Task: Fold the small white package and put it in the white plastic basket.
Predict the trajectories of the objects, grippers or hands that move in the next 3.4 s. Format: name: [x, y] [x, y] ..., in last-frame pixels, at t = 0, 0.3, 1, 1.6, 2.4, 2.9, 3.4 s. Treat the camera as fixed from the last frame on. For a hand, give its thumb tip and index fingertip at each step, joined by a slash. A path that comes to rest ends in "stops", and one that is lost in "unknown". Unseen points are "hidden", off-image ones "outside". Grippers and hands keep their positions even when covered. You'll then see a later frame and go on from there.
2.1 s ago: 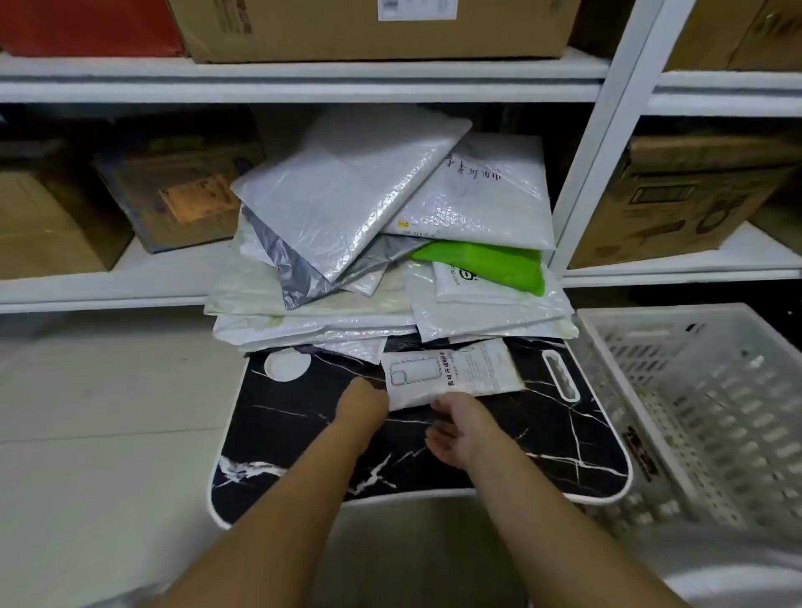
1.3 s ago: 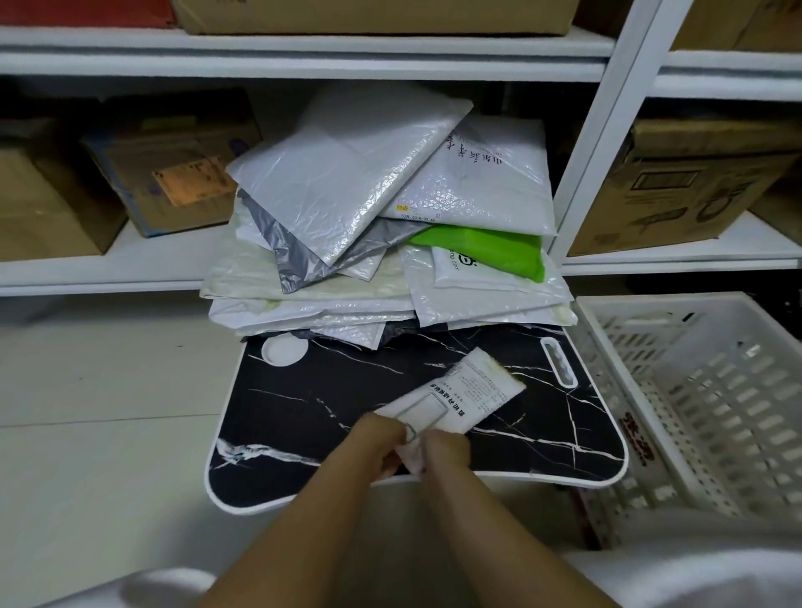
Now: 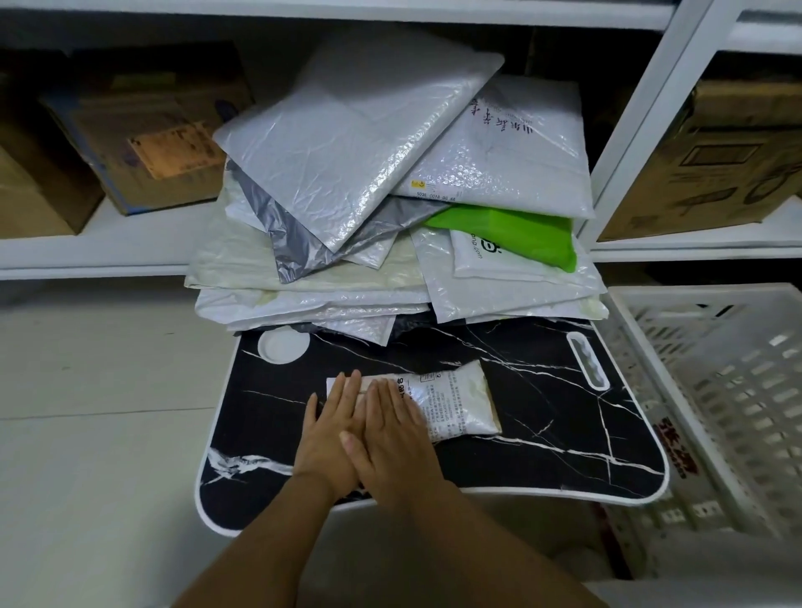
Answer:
left hand: [380, 429]/[374, 375] [401, 420]/[388, 362] [420, 407]/[416, 363] [433, 420]/[442, 371] [375, 426]/[361, 383] [400, 412]/[382, 374] [342, 401]/[323, 393]
right hand: [349, 422]/[376, 405] [366, 399]/[389, 359] [412, 383]/[411, 376] [428, 397]/[450, 369] [373, 413]/[389, 380] [408, 400]/[424, 367] [469, 386]/[489, 369]

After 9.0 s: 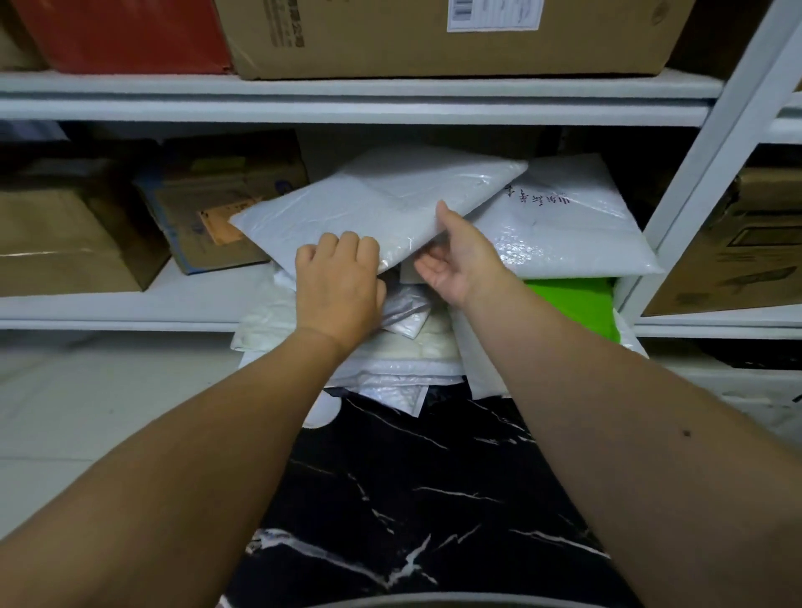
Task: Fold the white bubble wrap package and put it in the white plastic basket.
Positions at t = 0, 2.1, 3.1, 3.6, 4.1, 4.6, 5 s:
white bubble wrap package: [376, 207] [455, 444] [452, 460] [452, 468] [445, 490] [443, 516] [443, 517]
left hand: [364, 285]/[358, 271] [359, 536]/[304, 480] [441, 526]/[435, 487] [446, 496]/[438, 463] [445, 493]/[435, 452] [442, 483]/[427, 424] [440, 448]/[424, 400]
right hand: [427, 204]/[422, 223] [489, 584]/[476, 583] [456, 524]/[460, 511] [457, 497]/[461, 472] [454, 485]/[458, 454] [443, 479]/[450, 436] [447, 441]/[454, 406]

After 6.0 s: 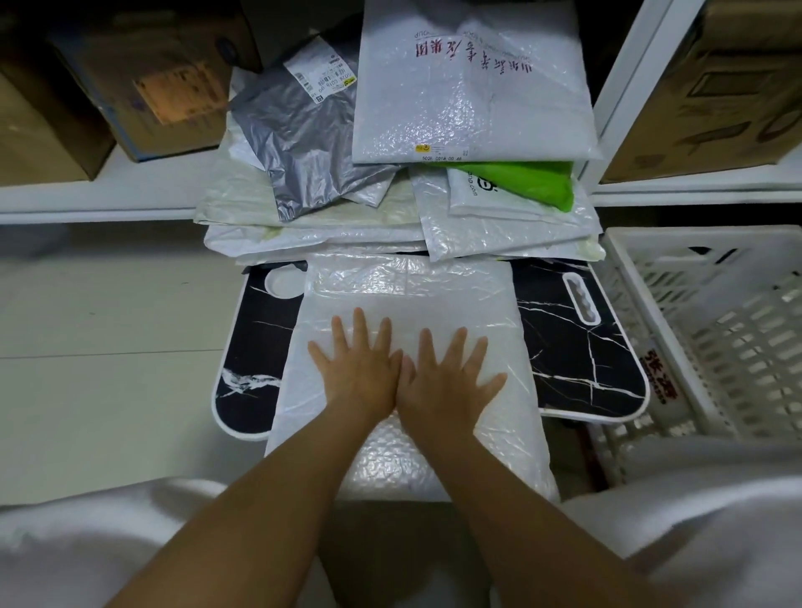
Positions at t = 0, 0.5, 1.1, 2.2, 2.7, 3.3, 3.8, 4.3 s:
white bubble wrap package: [411, 367] [408, 364] [406, 363] [406, 363] [410, 365] [410, 368] [406, 415] [402, 408]
left hand: [399, 346]/[384, 311] [398, 379]/[366, 339] [390, 358]/[352, 329] [394, 321]/[355, 289] [342, 314]/[315, 298] [386, 349]/[365, 326] [373, 363]/[349, 375] [388, 345]/[365, 307]
right hand: [406, 353]/[428, 324] [407, 391]/[435, 369] [422, 341]/[454, 313] [427, 306]/[458, 278] [467, 298]/[492, 279] [406, 404]/[451, 392] [439, 351]/[450, 309] [457, 340]/[486, 312]

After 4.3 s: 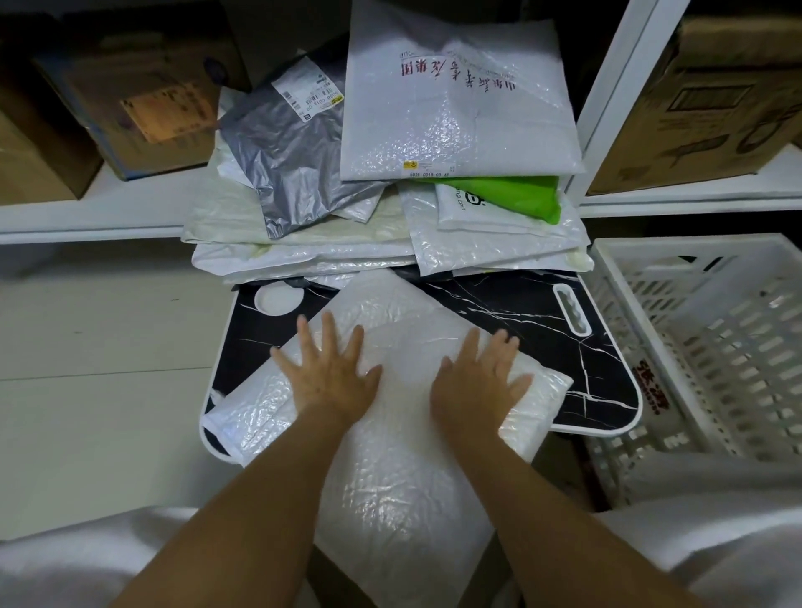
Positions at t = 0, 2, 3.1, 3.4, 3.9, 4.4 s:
white bubble wrap package: [395, 426] [409, 468] outside [780, 332] [714, 365] [667, 389]
left hand: [379, 361]/[355, 324] [319, 376]/[323, 354] [758, 204]/[762, 184] [732, 256]/[759, 222] unknown
right hand: [449, 356]/[478, 326] [505, 419]/[538, 367] outside outside unknown

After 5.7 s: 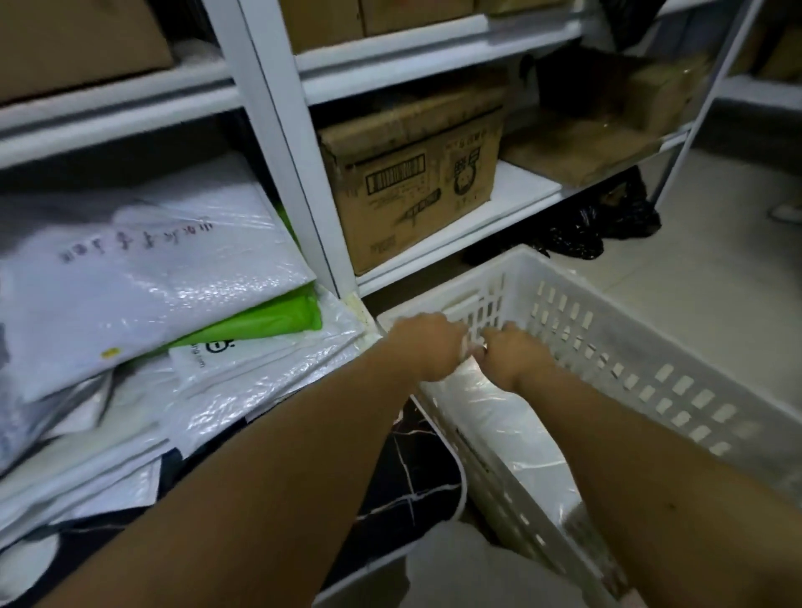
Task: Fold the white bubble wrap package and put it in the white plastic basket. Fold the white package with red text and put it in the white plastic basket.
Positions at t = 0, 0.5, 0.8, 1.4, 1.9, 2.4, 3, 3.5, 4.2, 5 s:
white package with red text: [144, 270] [144, 270] [144, 270] [144, 265] [124, 275] [69, 448] outside [172, 600] [188, 575] [195, 564]
left hand: [464, 348]/[465, 327] [220, 389]/[224, 356] [91, 442]/[99, 408] [32, 356]/outside outside outside outside outside outside/[133, 592] [190, 570]/[160, 520]
right hand: [473, 341]/[484, 335] [274, 346]/[298, 334] [204, 356]/[202, 350] [275, 266]/[316, 262] [291, 284]/[314, 271] [292, 447]/[326, 405] outside/[383, 580] [355, 576]/[384, 529] outside/[224, 584] [186, 572]/[187, 515]

